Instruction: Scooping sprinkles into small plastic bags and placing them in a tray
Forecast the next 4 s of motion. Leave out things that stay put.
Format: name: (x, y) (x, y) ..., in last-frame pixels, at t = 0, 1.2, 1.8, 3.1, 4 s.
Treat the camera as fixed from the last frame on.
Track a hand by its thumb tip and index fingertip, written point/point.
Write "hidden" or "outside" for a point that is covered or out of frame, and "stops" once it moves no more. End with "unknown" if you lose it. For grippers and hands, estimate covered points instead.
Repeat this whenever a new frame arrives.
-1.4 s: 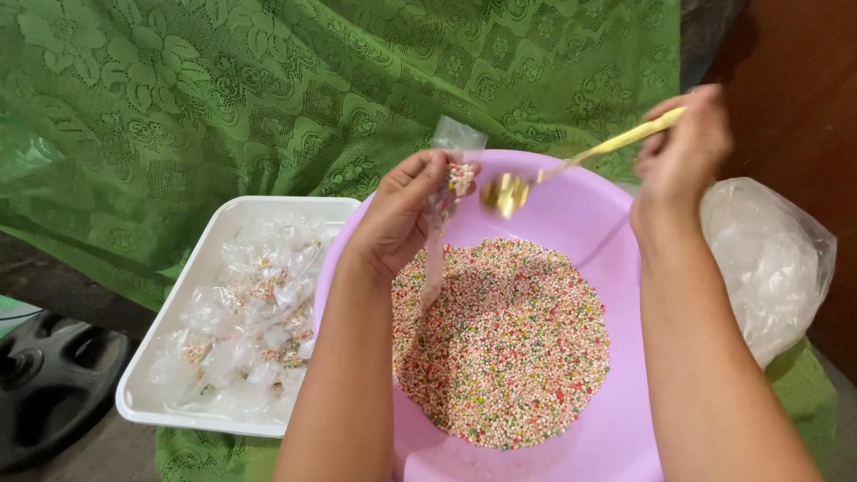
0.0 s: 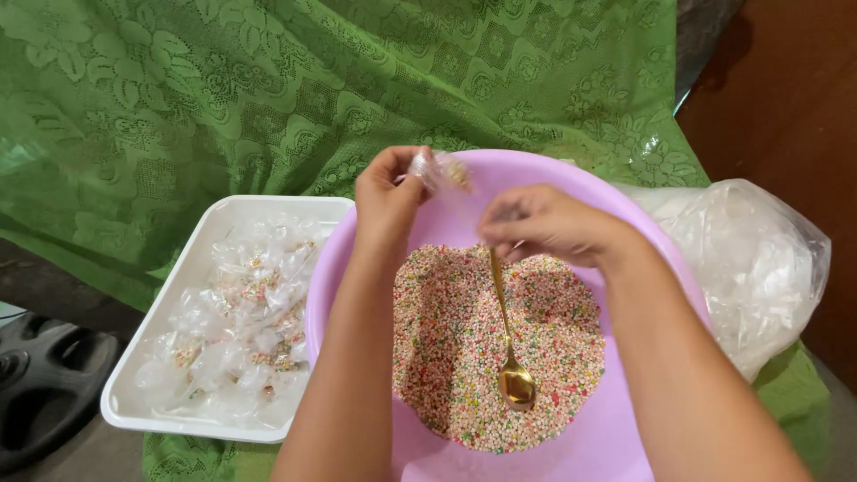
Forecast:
small clear plastic bag: (453, 181) (450, 176) (250, 257) hidden hidden
small clear plastic bag: hidden hidden hidden (625, 230) (475, 217)
small clear plastic bag: hidden hidden hidden (644, 269) (502, 285)
left hand: (431, 155)/(430, 155) (446, 158)/(448, 167) (247, 257)/(247, 252) (563, 220)/(555, 168) (460, 209)/(467, 193)
right hand: (485, 235)/(478, 229) (478, 175)/(484, 164) (694, 329)/(686, 312) (627, 161)/(621, 154) (466, 239)/(460, 223)

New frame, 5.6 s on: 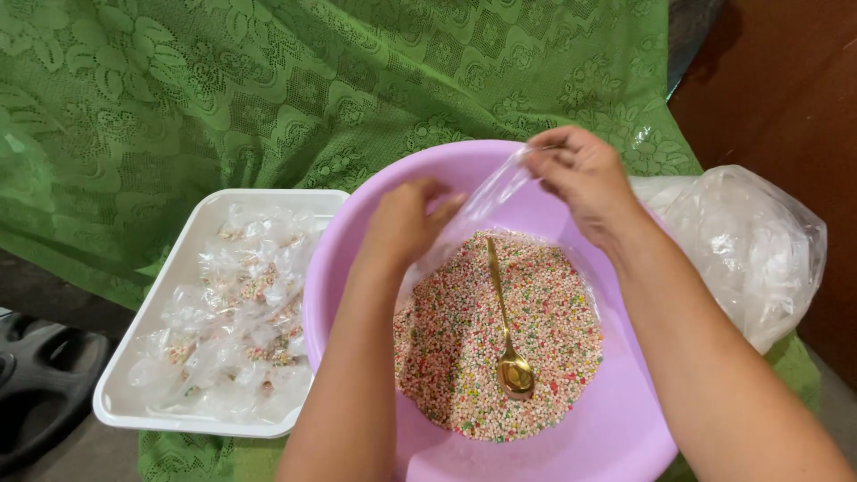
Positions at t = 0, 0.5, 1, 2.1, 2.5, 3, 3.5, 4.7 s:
gold long-handled spoon: (505, 319) (505, 319) (505, 319) (505, 319) (509, 279) (501, 220) (530, 191) (578, 152)
small clear plastic bag: (475, 208) (471, 187) (472, 193) (462, 244) (460, 237) (429, 261) (419, 266) (413, 273)
left hand: (461, 205)/(452, 192) (478, 204)/(471, 187) (478, 206)/(476, 183) (427, 162)/(440, 155) (427, 162)/(442, 158) (420, 150)/(434, 170) (440, 169)/(434, 175) (452, 189)/(445, 215)
right hand: (523, 154)/(533, 139) (501, 172)/(509, 146) (489, 181)/(496, 182) (491, 261)/(497, 247) (487, 232)/(490, 228) (529, 171)/(519, 191) (578, 130)/(563, 150) (643, 108)/(629, 122)

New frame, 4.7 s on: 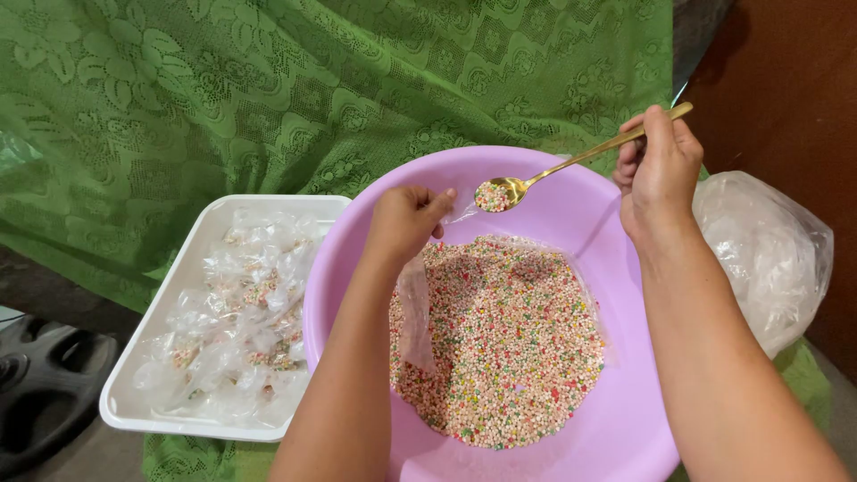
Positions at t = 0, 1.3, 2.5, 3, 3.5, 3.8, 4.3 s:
gold long-handled spoon: (578, 158) (573, 160) (574, 184) (530, 163) (549, 191) (506, 226) (500, 245)
small clear plastic bag: (415, 278) (420, 283) (450, 265) (459, 267) (454, 243) (399, 200) (418, 262)
left hand: (453, 194)/(447, 221) (456, 198)/(452, 220) (476, 202)/(490, 176) (491, 205)/(496, 187) (462, 167)/(469, 171) (370, 127)/(407, 149) (451, 177)/(448, 208)
right hand: (645, 114)/(630, 128) (640, 110)/(617, 127) (628, 106)/(588, 134) (491, 172)/(491, 165) (535, 142)/(513, 149) (516, 160)/(503, 195) (524, 182)/(510, 209)

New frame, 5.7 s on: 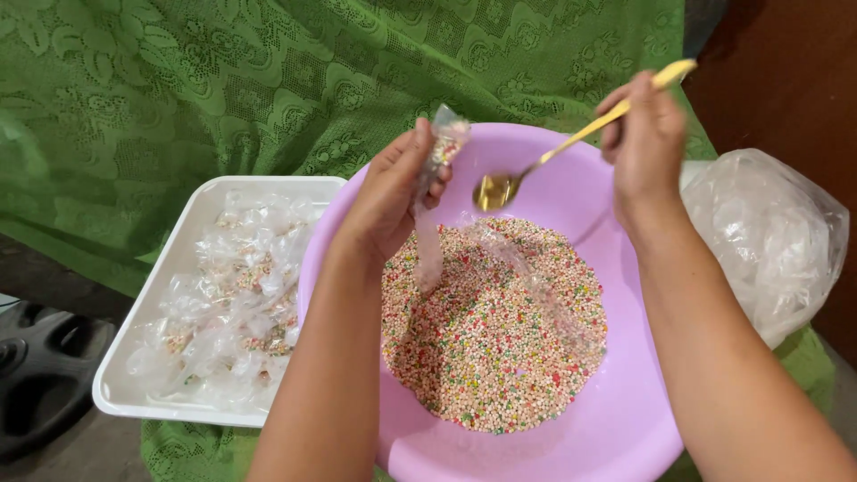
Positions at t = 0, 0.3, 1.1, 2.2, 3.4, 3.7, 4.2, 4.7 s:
gold long-handled spoon: (578, 137) (525, 260) (509, 303) stops
small clear plastic bag: (431, 201) (433, 184) (490, 198) (462, 173) (483, 177) (493, 196) (207, 206) hidden
left hand: (430, 123)/(444, 149) (414, 119)/(436, 129) (521, 233)/(519, 214) (441, 134)/(445, 139) (483, 169)/(479, 167) (503, 190)/(507, 196) (197, 194)/(197, 194) (287, 265)/(276, 241)
right hand: (645, 73)/(605, 107) (519, 187)/(522, 211) (500, 145)/(524, 143) (472, 231)/(482, 239) (499, 162)/(500, 169) (498, 182)/(496, 170) (493, 196)/(494, 196) (505, 243)/(511, 240)

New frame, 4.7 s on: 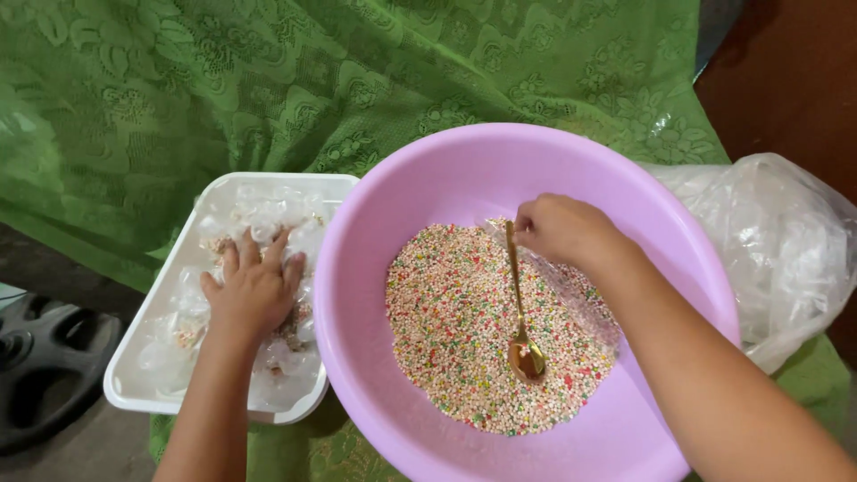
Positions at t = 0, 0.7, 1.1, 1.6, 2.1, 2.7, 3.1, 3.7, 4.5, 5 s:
gold long-handled spoon: (518, 303) (518, 303) (518, 303) (518, 303) (518, 303) (518, 303) (524, 308) (535, 298) (536, 251) (513, 205)
small clear plastic bag: (562, 284) (520, 209) (521, 173) (537, 175) (488, 172) (495, 226) (463, 219) (446, 246) stops
left hand: (298, 259)/(287, 235) (524, 227)/(525, 199) (468, 207)/(466, 202) (543, 193)/(539, 170) (459, 106)/(441, 108) (535, 170)/(519, 141) (481, 157)/(477, 150) (465, 119)/(477, 145) (469, 136)/(469, 133) (455, 123)/(466, 155)
right hand: (516, 242)/(522, 239) (521, 213)/(518, 204) (580, 150)/(583, 139) (538, 163)/(541, 156) (495, 193)/(494, 185) (519, 179)/(520, 179) (491, 252)/(513, 234) (497, 240)/(506, 244) (515, 197)/(513, 197) (537, 171)/(520, 188)

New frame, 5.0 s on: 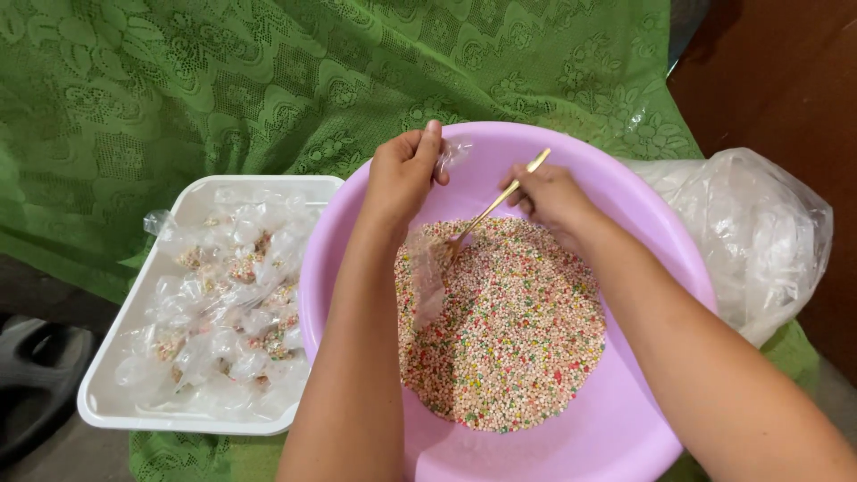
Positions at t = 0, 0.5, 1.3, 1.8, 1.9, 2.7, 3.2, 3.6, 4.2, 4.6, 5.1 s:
gold long-handled spoon: (495, 204) (545, 162) (594, 115) (625, 92) (594, 127) (545, 171) (585, 121) (566, 147) (515, 176) (565, 128) (569, 166)
small clear plastic bag: (426, 244) (425, 249) (449, 247) (457, 240) (457, 235) (426, 265) (444, 273) (441, 250) (430, 265) (430, 269) (450, 245)
left hand: (435, 122)/(448, 154) (426, 149)/(432, 178) (471, 205)/(475, 191) (480, 199)/(486, 170) (481, 186)/(486, 161) (421, 135)/(454, 194) (443, 145)/(476, 205) (417, 113)/(468, 172) (413, 127)/(452, 192) (432, 146)/(457, 202) (414, 113)/(476, 158)
right hand: (518, 168)/(502, 186) (598, 107)/(572, 129) (659, 65)/(626, 92) (706, 55)/(655, 77) (648, 74)/(615, 103) (594, 107)/(563, 135) (655, 69)/(615, 99) (614, 90)/(583, 121) (565, 124)/(537, 148) (625, 79)/(589, 103) (573, 105)/(539, 126)

